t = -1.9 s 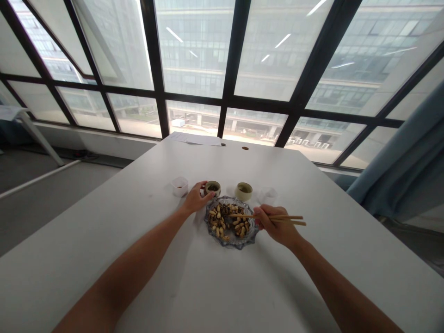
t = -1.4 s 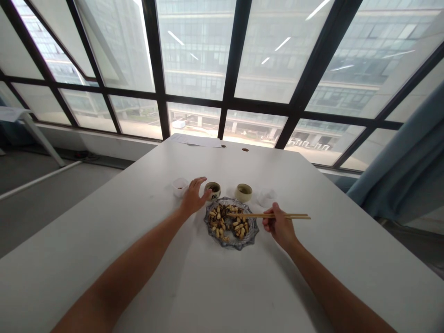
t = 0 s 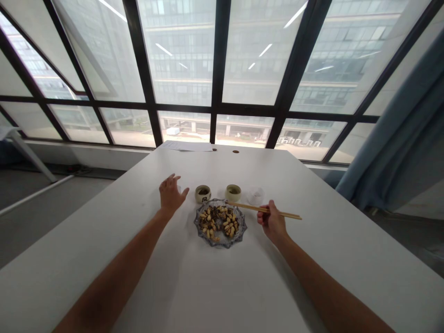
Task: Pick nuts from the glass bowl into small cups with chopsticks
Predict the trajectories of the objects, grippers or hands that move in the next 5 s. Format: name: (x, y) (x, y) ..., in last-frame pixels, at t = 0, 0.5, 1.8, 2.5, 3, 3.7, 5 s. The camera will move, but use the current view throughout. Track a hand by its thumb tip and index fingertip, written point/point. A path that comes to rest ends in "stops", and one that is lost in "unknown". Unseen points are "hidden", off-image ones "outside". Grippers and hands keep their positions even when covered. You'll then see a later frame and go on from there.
pair of wooden chopsticks: (264, 210) (284, 201) (275, 209) (260, 210) (257, 213) (262, 211) (247, 220)
left hand: (187, 189)/(182, 178) (237, 195)/(229, 183) (208, 186)/(207, 179) (181, 192)/(175, 183) stops
right hand: (271, 196)/(264, 208) (297, 189)/(284, 199) (263, 196)/(259, 214) (254, 198)/(250, 214) (256, 200)/(249, 212) (262, 198)/(255, 211) (238, 214)/(239, 223)

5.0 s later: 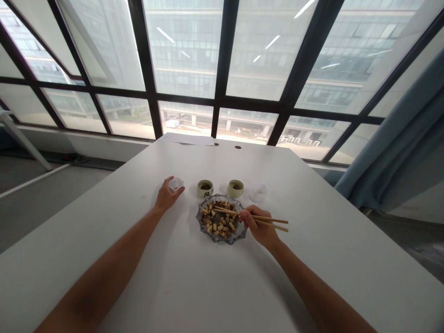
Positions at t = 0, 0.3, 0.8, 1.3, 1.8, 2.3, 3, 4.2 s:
pair of wooden chopsticks: (250, 217) (250, 217) (255, 218) (259, 229) (262, 202) (268, 211) (255, 215) (266, 206)
right hand: (241, 210)/(242, 220) (241, 212)/(241, 221) (247, 211)/(246, 220) (246, 221)/(244, 221) (258, 197)/(256, 200) (258, 198)/(257, 215) (248, 203)/(247, 218) (273, 192)/(263, 204)

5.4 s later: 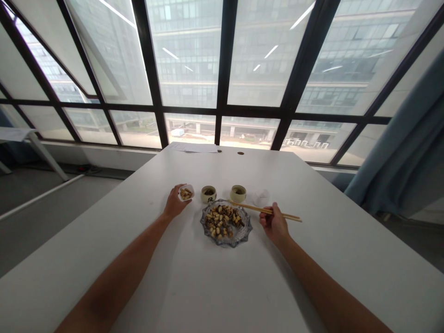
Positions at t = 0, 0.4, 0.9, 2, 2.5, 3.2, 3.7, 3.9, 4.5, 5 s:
pair of wooden chopsticks: (265, 211) (267, 210) (264, 210) (259, 217) (249, 214) (272, 210) (299, 209) (296, 209) (270, 208) (246, 199)
small dark nut piece: hidden hidden hidden hidden hidden (237, 200) (264, 189) (259, 188) (228, 192) hidden
left hand: (190, 199)/(185, 186) (191, 199)/(185, 186) (192, 199)/(186, 186) (191, 196)/(181, 184) (190, 192)/(182, 180) (213, 197)/(205, 186) stops
right hand: (274, 199)/(267, 210) (278, 201)/(270, 210) (270, 197)/(256, 205) (244, 212)/(250, 223) (234, 213)/(246, 220) (277, 197)/(272, 208) (308, 198)/(295, 205) (301, 199)/(288, 205) (277, 196)/(265, 205) (241, 188)/(237, 199)

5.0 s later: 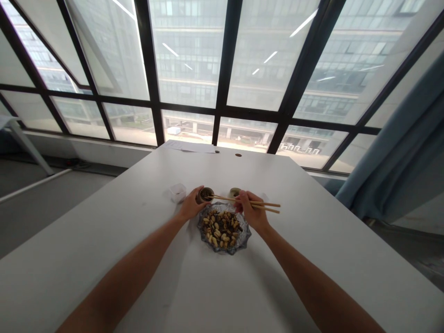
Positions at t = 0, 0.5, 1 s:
pair of wooden chopsticks: (245, 203) (252, 216) (251, 219)
right hand: (241, 191)/(236, 202) (245, 207)/(245, 220) (240, 211)/(246, 225)

